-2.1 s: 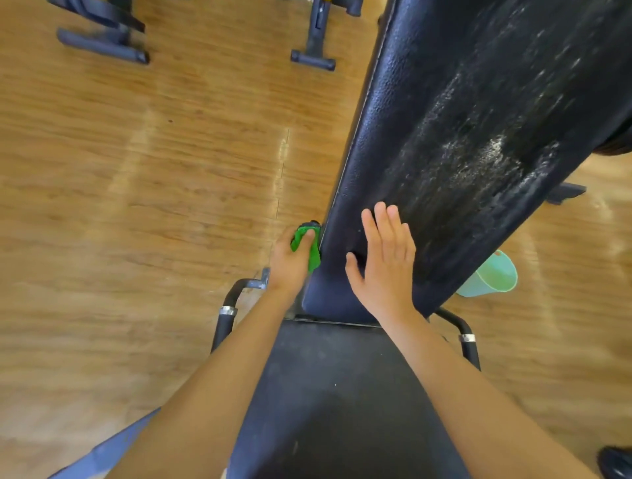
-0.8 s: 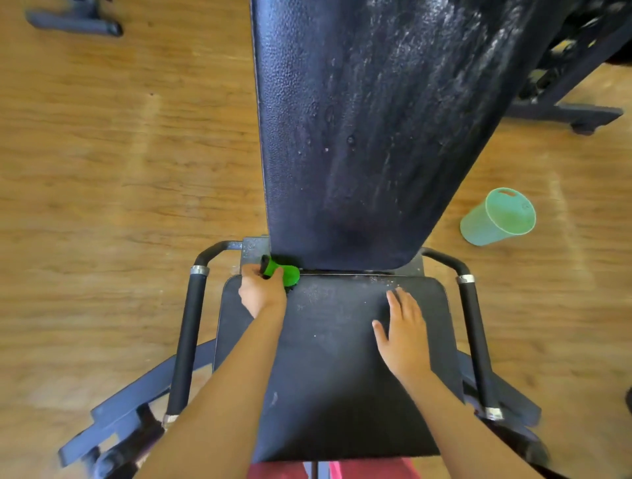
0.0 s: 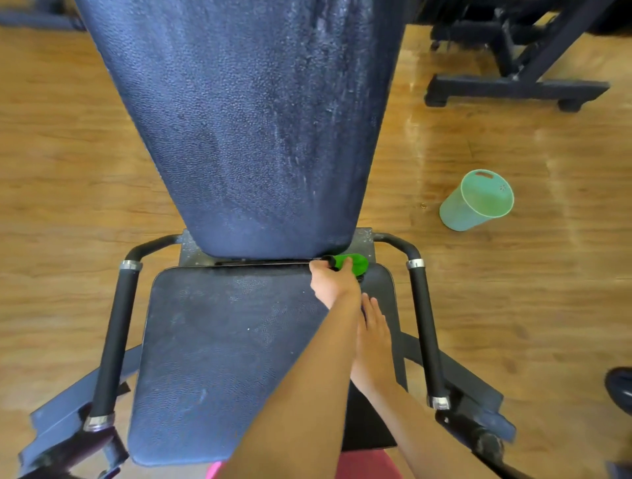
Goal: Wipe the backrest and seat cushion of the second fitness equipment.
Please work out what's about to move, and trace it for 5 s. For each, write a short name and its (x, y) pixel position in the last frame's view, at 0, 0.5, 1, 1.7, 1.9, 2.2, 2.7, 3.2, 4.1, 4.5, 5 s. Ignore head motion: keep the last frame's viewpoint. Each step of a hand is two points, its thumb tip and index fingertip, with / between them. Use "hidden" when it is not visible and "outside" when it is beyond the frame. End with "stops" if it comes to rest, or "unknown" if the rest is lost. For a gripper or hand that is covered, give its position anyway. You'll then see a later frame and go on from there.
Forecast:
green cleaning cloth with black edge: (349, 264) (320, 286) (361, 282) (314, 292) (283, 313) (237, 343) (173, 293) (194, 403) (299, 7) hidden hidden
left hand: (343, 258)/(330, 264) (315, 286)/(307, 293) (189, 337)/(178, 318) (173, 347)/(152, 320) (174, 347)/(153, 320) (170, 350)/(149, 319) (160, 348)/(143, 318) (165, 363)/(149, 331) (83, 15)/outside outside unknown
right hand: (338, 331)/(353, 297) (321, 284)/(323, 273) (360, 279)/(372, 275) (316, 300)/(322, 282) (282, 331)/(289, 309) (242, 360)/(240, 333) (175, 291)/(180, 269) (194, 437)/(189, 403) (284, 0)/outside unknown

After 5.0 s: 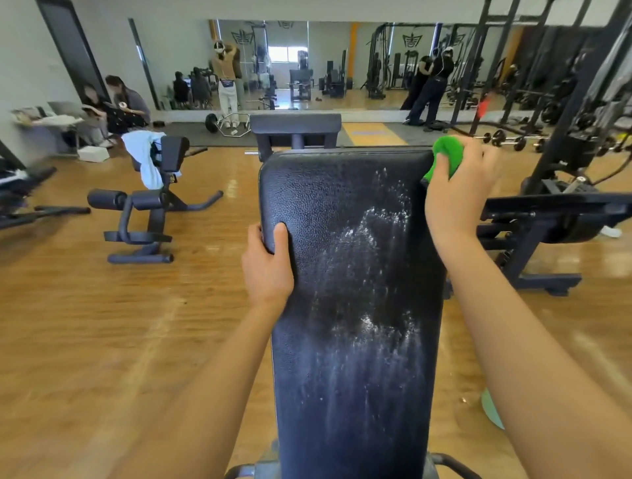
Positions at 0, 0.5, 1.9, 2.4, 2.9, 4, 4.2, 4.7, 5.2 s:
green cleaning cloth with black edge: (446, 158) (323, 171) (354, 244) (455, 156) (286, 161) (303, 302) (324, 239) (339, 314) (411, 207)
left hand: (278, 224)/(277, 237) (277, 225)/(274, 237) (275, 229)/(274, 243) (277, 229)/(276, 242) (273, 235)/(277, 256) (262, 296)/(281, 314) (262, 299)/(275, 321) (268, 301)/(278, 316) (270, 301)/(278, 321)
right hand: (444, 152)/(453, 141) (330, 179)/(326, 149) (356, 254)/(354, 228) (455, 155)/(460, 135) (294, 165)/(289, 144) (300, 302)/(291, 292) (328, 234)/(318, 224) (340, 318)/(330, 300) (419, 216)/(414, 192)

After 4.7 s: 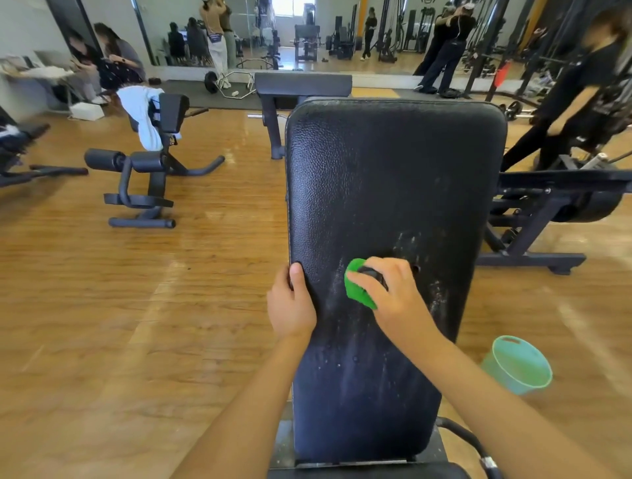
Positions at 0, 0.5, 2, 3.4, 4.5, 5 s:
green cleaning cloth with black edge: (362, 282) (453, 168) (388, 254) (464, 278) (383, 317) (436, 323)
right hand: (362, 286)/(354, 268) (462, 178)/(459, 151) (390, 259)/(384, 242) (456, 290)/(474, 264) (377, 334)/(391, 304) (420, 335)/(441, 311)

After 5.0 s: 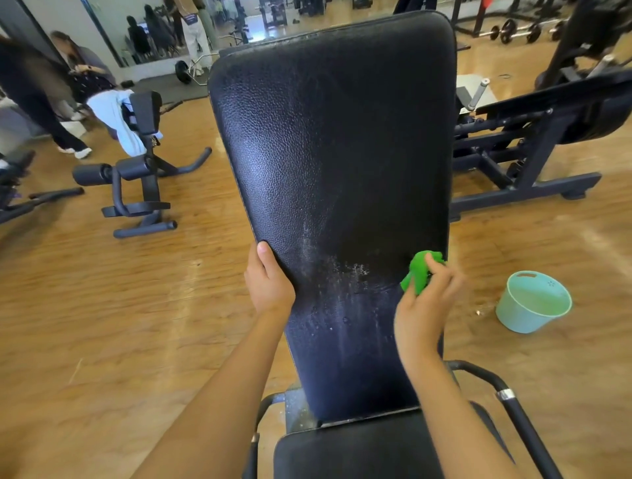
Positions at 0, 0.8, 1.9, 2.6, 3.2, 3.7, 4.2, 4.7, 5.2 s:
green cleaning cloth with black edge: (422, 271) (391, 298) (342, 203) (314, 275) (307, 288) (285, 231) (296, 326) (347, 254) (344, 328)
left hand: (257, 245)/(277, 254) (260, 247)/(277, 257) (274, 251)/(288, 250) (270, 254)/(288, 264) (279, 290)/(294, 290) (278, 303)/(295, 297) (284, 321)/(296, 314) (288, 322)/(299, 319) (285, 322)/(298, 321)
right hand: (408, 285)/(425, 258) (395, 286)/(398, 278) (342, 198)/(342, 192) (311, 283)/(307, 273) (298, 301)/(299, 289) (282, 224)/(281, 218) (296, 328)/(287, 320) (345, 247)/(346, 236) (349, 333)/(342, 325)

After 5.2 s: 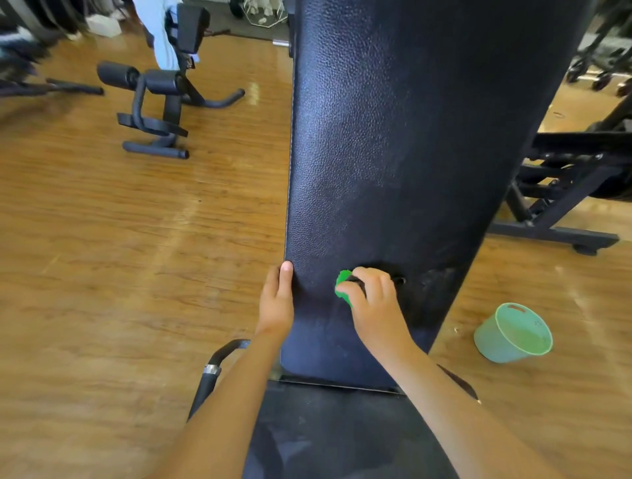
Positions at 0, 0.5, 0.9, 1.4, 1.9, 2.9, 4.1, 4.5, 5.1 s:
green cleaning cloth with black edge: (346, 286) (423, 223) (386, 309) (470, 230) (423, 316) (411, 369) (389, 296) (358, 348) (327, 317)
left hand: (286, 263)/(300, 266) (286, 263)/(299, 269) (284, 262)/(296, 263) (301, 269)/(291, 254) (296, 267)/(288, 254) (295, 264)/(286, 246) (291, 295)/(298, 287) (291, 296)/(300, 288) (293, 300)/(300, 296)
right hand: (349, 293)/(344, 283) (427, 216)/(425, 204) (388, 332)/(384, 309) (475, 221)/(466, 215) (419, 314)/(418, 311) (407, 383)/(410, 362) (382, 290)/(387, 278) (346, 360)/(349, 342) (323, 317)/(321, 310)

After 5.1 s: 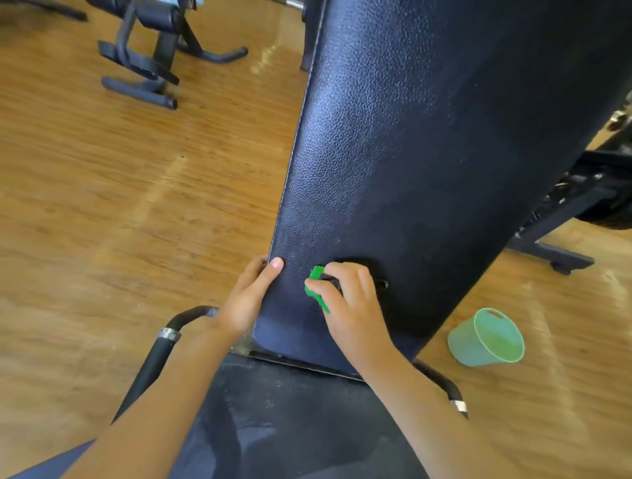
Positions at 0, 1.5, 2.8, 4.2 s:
green cleaning cloth with black edge: (320, 286) (291, 230) (288, 302) (333, 314)
left hand: (282, 260)/(289, 259) (263, 297)/(272, 289) (230, 371)/(232, 350) (228, 379)/(229, 354)
right hand: (316, 285)/(313, 277) (284, 221)/(284, 208) (289, 305)/(293, 278) (337, 314)/(350, 314)

